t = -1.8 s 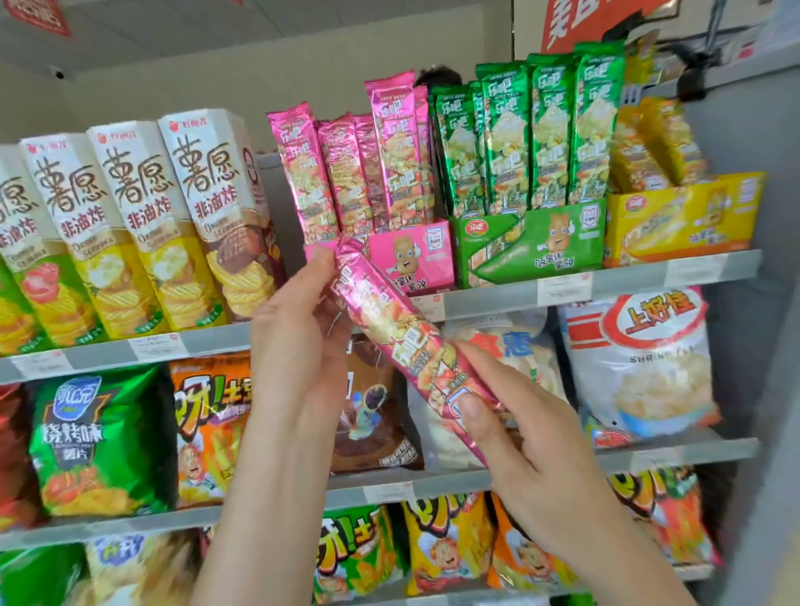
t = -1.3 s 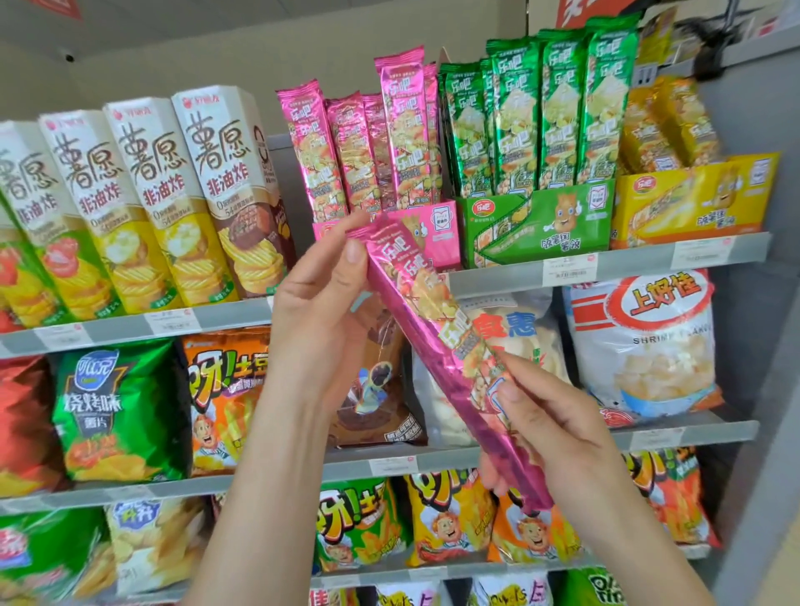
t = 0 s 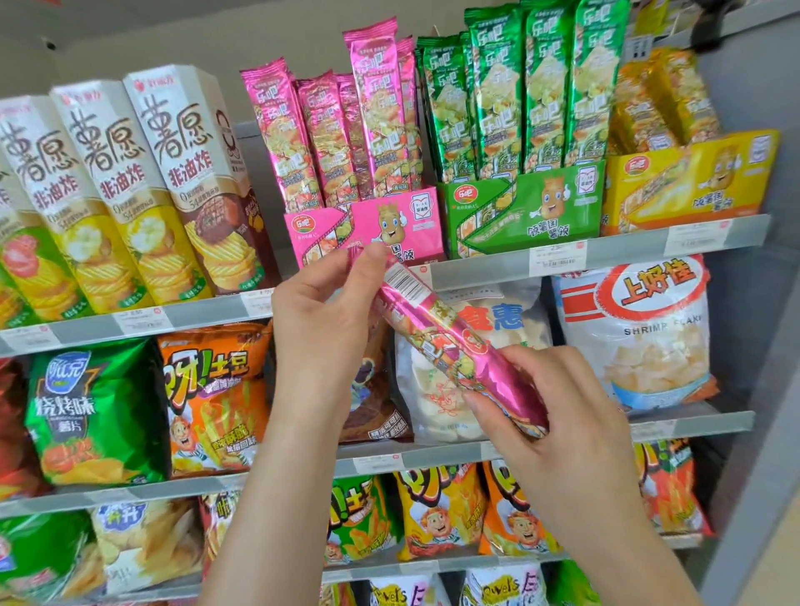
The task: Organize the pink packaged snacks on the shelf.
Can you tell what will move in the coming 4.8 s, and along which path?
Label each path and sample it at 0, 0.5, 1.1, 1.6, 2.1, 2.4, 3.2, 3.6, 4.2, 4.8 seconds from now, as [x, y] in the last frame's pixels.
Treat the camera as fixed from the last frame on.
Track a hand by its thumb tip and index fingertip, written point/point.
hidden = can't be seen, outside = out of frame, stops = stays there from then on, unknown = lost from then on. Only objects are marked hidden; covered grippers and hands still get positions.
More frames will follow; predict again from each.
pink snack packet: [452, 347] [434, 321] [416, 302] [387, 302] [371, 272] [372, 276] [304, 21] [355, 108] [364, 136] [364, 128]
left hand: [377, 243]/[396, 264] [412, 248]/[355, 245] [472, 327]/[459, 316] [380, 276]/[401, 275] [403, 302]/[382, 257] [384, 320]/[390, 261] [292, 64]/[300, 38] [355, 141]/[324, 103] [341, 128]/[339, 93] [357, 84]/[347, 89]
right hand: [468, 395]/[488, 350] [462, 385]/[460, 349] [466, 365]/[460, 339] [443, 417]/[436, 361] [429, 413]/[415, 377] [377, 278]/[398, 219] [277, 8]/outside [321, 81]/[347, 3] [351, 106]/[355, 65] [345, 50]/[372, 55]

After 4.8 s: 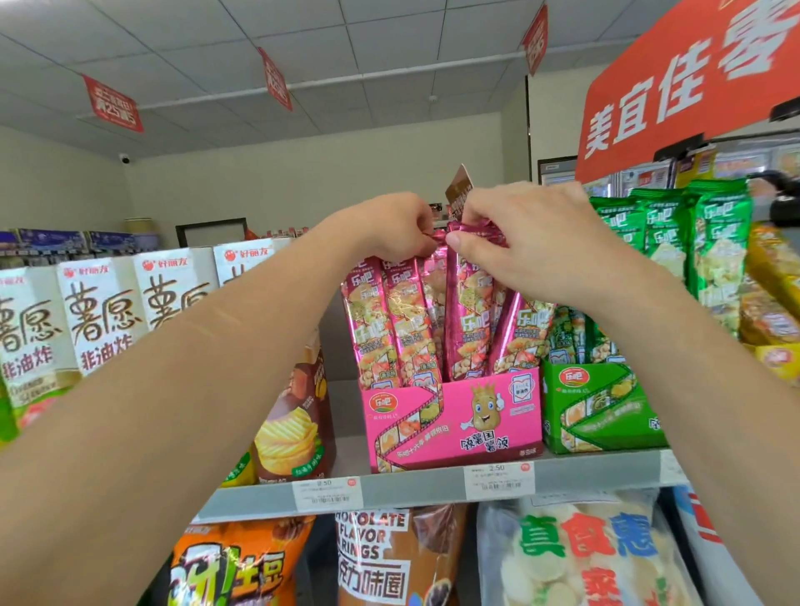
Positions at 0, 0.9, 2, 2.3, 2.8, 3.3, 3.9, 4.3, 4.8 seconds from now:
pink snack packet: [434, 287] [336, 214] [530, 590] outside outside outside [592, 580] [548, 561] [546, 567]
left hand: [436, 243]/[422, 244] [246, 59]/[260, 91] [426, 345]/[455, 354] [536, 415]/[529, 408] [489, 392]/[585, 462] [532, 426]/[546, 429] [629, 486]/[560, 440] [495, 449]/[488, 433] [479, 408]/[524, 438]
right hand: [446, 227]/[471, 230] [456, 213]/[441, 199] outside/[562, 566] outside outside outside outside outside outside

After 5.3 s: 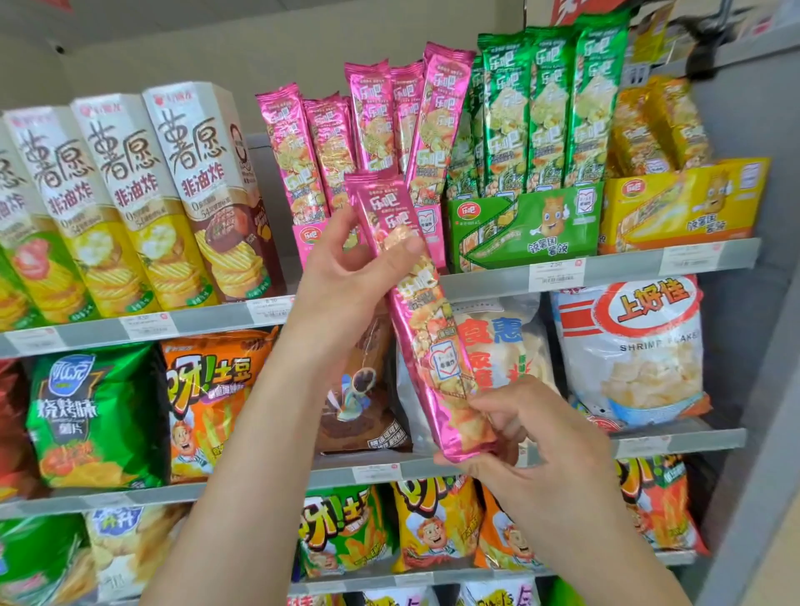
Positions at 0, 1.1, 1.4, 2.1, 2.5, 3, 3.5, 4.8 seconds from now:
pink snack packet: [422, 315] [325, 15] [323, 26] [380, 149] [375, 136] [381, 165] [378, 155] [365, 145]
pink snack packet: [332, 150] [332, 150] [332, 150] [332, 150] [332, 150] [332, 150] [326, 150] [264, 134]
left hand: [418, 239]/[385, 210] outside outside [389, 136]/[382, 75] [381, 113]/[361, 51] [391, 160]/[364, 117] [353, 103]/[366, 78] [262, 49]/[234, 60]
right hand: [432, 454]/[460, 410] [429, 84]/outside [417, 107]/[407, 54] [395, 102]/[374, 43] [408, 114]/[398, 91] [396, 93]/[381, 64] [364, 90]/[361, 60] [349, 205]/[333, 175]

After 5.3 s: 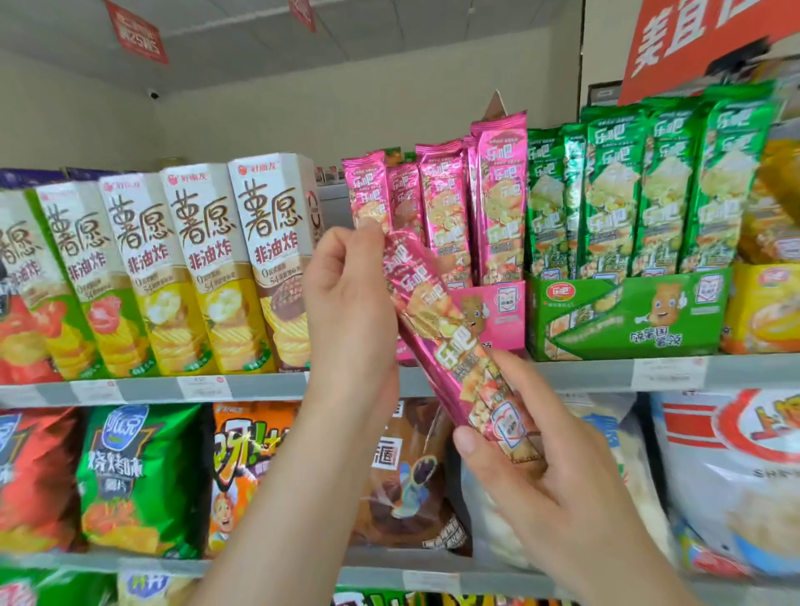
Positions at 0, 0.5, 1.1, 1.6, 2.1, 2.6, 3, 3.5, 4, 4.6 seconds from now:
pink snack packet: [456, 356] [484, 438] [307, 456] [351, 392] [341, 380] [351, 358] [364, 354] [356, 374] [398, 438] outside
left hand: [374, 220]/[386, 247] [395, 273]/[422, 269] [336, 233]/[365, 252] [432, 334]/[432, 326] [393, 325]/[393, 304] [435, 371]/[444, 343] [423, 394]/[428, 354] [373, 264]/[378, 214] [425, 311]/[423, 284] [411, 145]/[418, 133]
right hand: [454, 442]/[468, 344] [469, 554]/[494, 443] [418, 514]/[416, 440] [404, 460]/[426, 404] [381, 497]/[397, 429] [380, 494]/[429, 404] [406, 478]/[433, 425] [376, 522]/[429, 447] [392, 383]/[401, 232] outside

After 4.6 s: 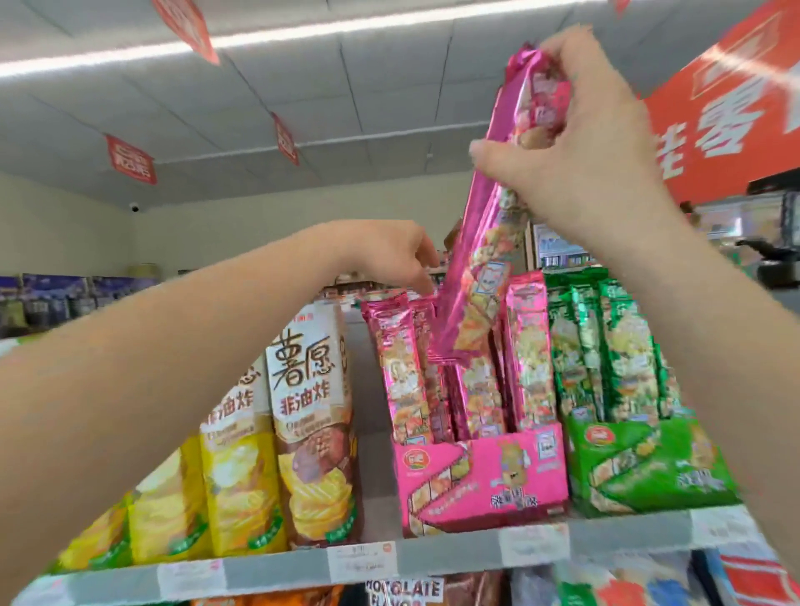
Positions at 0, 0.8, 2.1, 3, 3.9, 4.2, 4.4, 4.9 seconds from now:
pink snack packet: [498, 212] [455, 344] [448, 368] [454, 331] stops
pink snack packet: hidden hidden hidden [423, 360] [395, 221] [458, 348] [488, 438] [616, 589]
left hand: [432, 287]/[434, 274] [431, 339]/[439, 312] [402, 345]/[411, 327] [421, 316]/[415, 314] [281, 170]/[284, 174] [327, 247]/[357, 263] [372, 291]/[400, 288] [515, 361]/[502, 388]
right hand: [472, 142]/[519, 81] [415, 277]/[450, 233] [426, 320]/[436, 310] [407, 304]/[428, 298] [458, 251]/[500, 170] [511, 412]/[497, 339] [535, 549]/[551, 477] outside/[628, 545]

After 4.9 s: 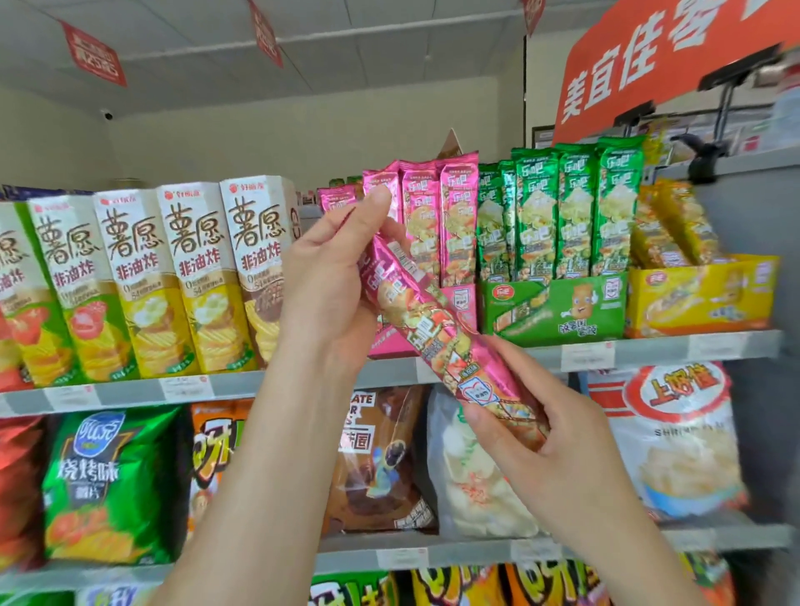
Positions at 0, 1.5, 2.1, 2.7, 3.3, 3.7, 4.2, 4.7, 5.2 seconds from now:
pink snack packet: [448, 344] [451, 351] [455, 355] [449, 352] [439, 323] [425, 311] [418, 217] [395, 30] [368, 106]
left hand: [397, 197]/[392, 222] [479, 314]/[432, 296] [470, 362]/[465, 337] [467, 354]/[436, 323] [497, 377]/[465, 335] [494, 380]/[472, 355] [409, 290]/[412, 282] [386, 164]/[345, 178] [358, 206]/[373, 207]
right hand: [464, 409]/[474, 333] [497, 451]/[523, 372] [505, 434]/[515, 372] [476, 487]/[483, 404] [507, 450]/[500, 391] [489, 459]/[484, 387] [409, 181]/[452, 27] outside [338, 83]/[359, 24]

